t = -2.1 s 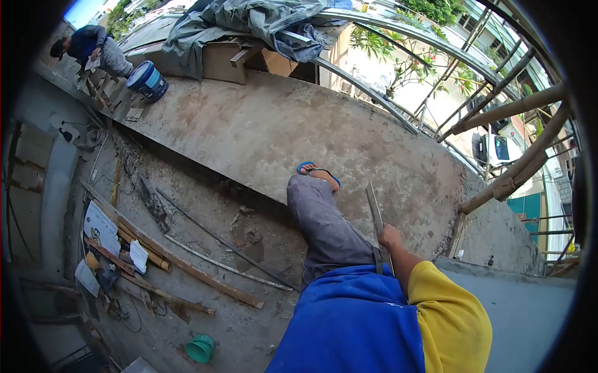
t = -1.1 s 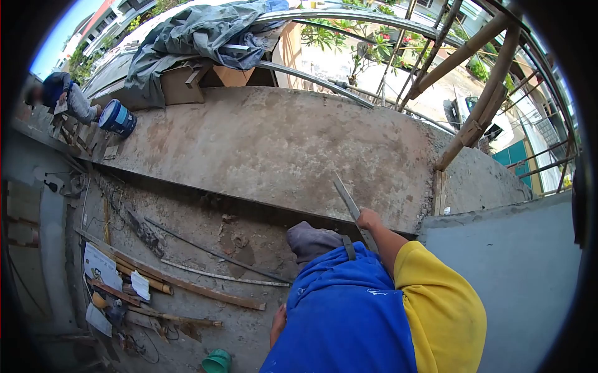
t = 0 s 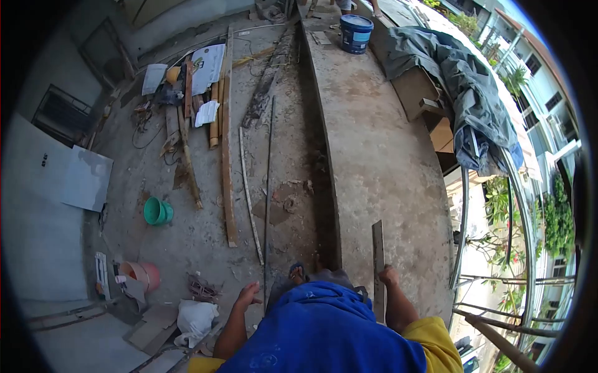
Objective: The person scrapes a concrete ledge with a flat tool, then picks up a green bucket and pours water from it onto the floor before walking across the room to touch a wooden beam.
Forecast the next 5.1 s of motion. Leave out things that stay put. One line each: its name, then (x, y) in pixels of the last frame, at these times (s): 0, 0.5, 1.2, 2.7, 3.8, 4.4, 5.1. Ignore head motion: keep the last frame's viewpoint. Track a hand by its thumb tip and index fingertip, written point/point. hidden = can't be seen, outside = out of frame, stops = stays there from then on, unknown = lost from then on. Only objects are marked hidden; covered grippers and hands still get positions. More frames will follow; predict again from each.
long flat strip tool: (378, 269) (362, 237) (254, 210) stops
green plastic bucket: (158, 212) (158, 212) (158, 212) (158, 212) (144, 203) (156, 179) (143, 193)
left hand: (259, 284)/(256, 284) (269, 326)/(280, 325) (215, 331)/(223, 331) (134, 225)/(138, 232) (112, 193)/(110, 191) (100, 174)/(99, 171) (103, 196)/(103, 196)
right hand: (379, 273)/(383, 271) (348, 244)/(351, 237) (266, 231)/(270, 226) (162, 204)/(166, 204) (122, 198)/(123, 197) (132, 180)/(134, 177) (106, 186)/(105, 189)

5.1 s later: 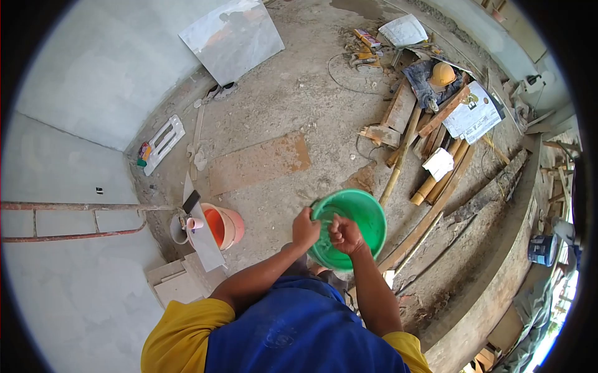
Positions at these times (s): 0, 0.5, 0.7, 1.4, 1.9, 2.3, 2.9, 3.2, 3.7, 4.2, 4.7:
green plastic bucket: (348, 228) (317, 190) (351, 208) (409, 274) (428, 238) (396, 309) (391, 217) (394, 257) (348, 338) (292, 309) (344, 275)
left hand: (317, 220)/(314, 215) (289, 195)/(283, 190) (319, 205)/(313, 198) (347, 192)/(344, 200) (394, 120)/(392, 126) (321, 133)/(320, 140) (381, 146)/(381, 157) (351, 142)/(352, 146) (254, 177)/(253, 176) (250, 171)/(251, 165) (244, 179)/(243, 176)
right hand: (339, 217)/(334, 224) (362, 185)/(381, 181) (367, 226)/(377, 227) (427, 267)/(445, 258) (444, 267)/(455, 265) (412, 318)/(422, 322) (426, 251)/(438, 252) (414, 289)/(427, 292) (367, 324)/(374, 319) (320, 288)/(320, 288) (366, 279)/(367, 283)

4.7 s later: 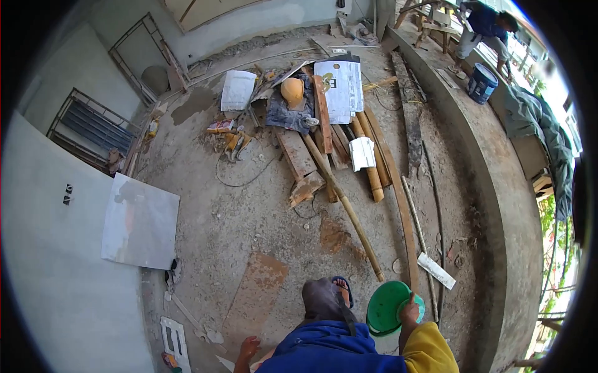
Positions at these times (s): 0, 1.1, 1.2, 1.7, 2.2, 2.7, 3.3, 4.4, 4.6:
green plastic bucket: (393, 308) (212, 174) (195, 173) (171, 147) (137, 154) (135, 149) (131, 149) (135, 150) (135, 153)
left hand: (259, 340)/(255, 337) (185, 217)/(193, 221) (165, 196)/(175, 199) (152, 159)/(149, 162) (125, 158)/(125, 162) (122, 152)/(125, 153) (123, 145)/(124, 147) (129, 146)/(130, 149) (131, 149)/(133, 152)
right hand: (409, 299)/(413, 299) (215, 156)/(217, 153) (195, 151)/(197, 148) (165, 130)/(168, 126) (132, 134)/(133, 130) (129, 131)/(132, 130) (173, 128)/(174, 128) (151, 116)/(152, 116) (147, 116)/(150, 116)

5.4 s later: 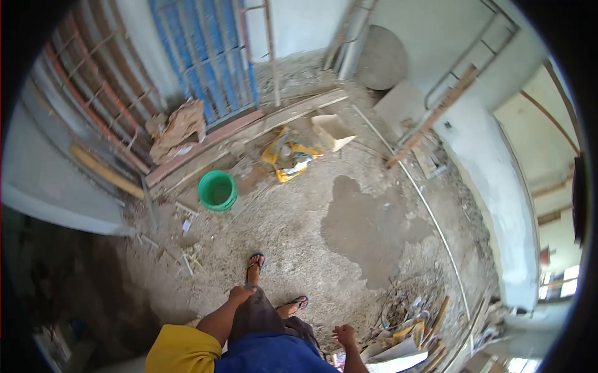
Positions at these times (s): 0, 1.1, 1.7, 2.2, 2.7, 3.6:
left hand: (256, 291)/(244, 297) (281, 284)/(276, 278) (381, 228)/(370, 226) (404, 232)/(401, 227) (426, 223)/(424, 217) (490, 211)/(485, 208)
right hand: (335, 329)/(337, 333) (350, 341)/(354, 337) (390, 307)/(390, 310) (414, 316)/(413, 318) (474, 265)/(473, 261) (494, 269)/(494, 271)

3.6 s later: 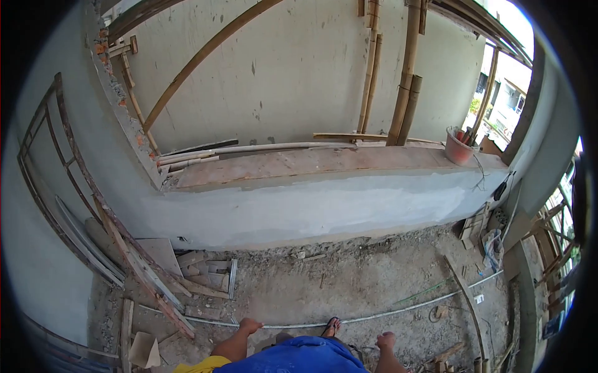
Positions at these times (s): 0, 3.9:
left hand: (265, 323)/(257, 325) (298, 151)/(292, 150)
right hand: (376, 340)/(381, 338) (381, 149)/(386, 144)

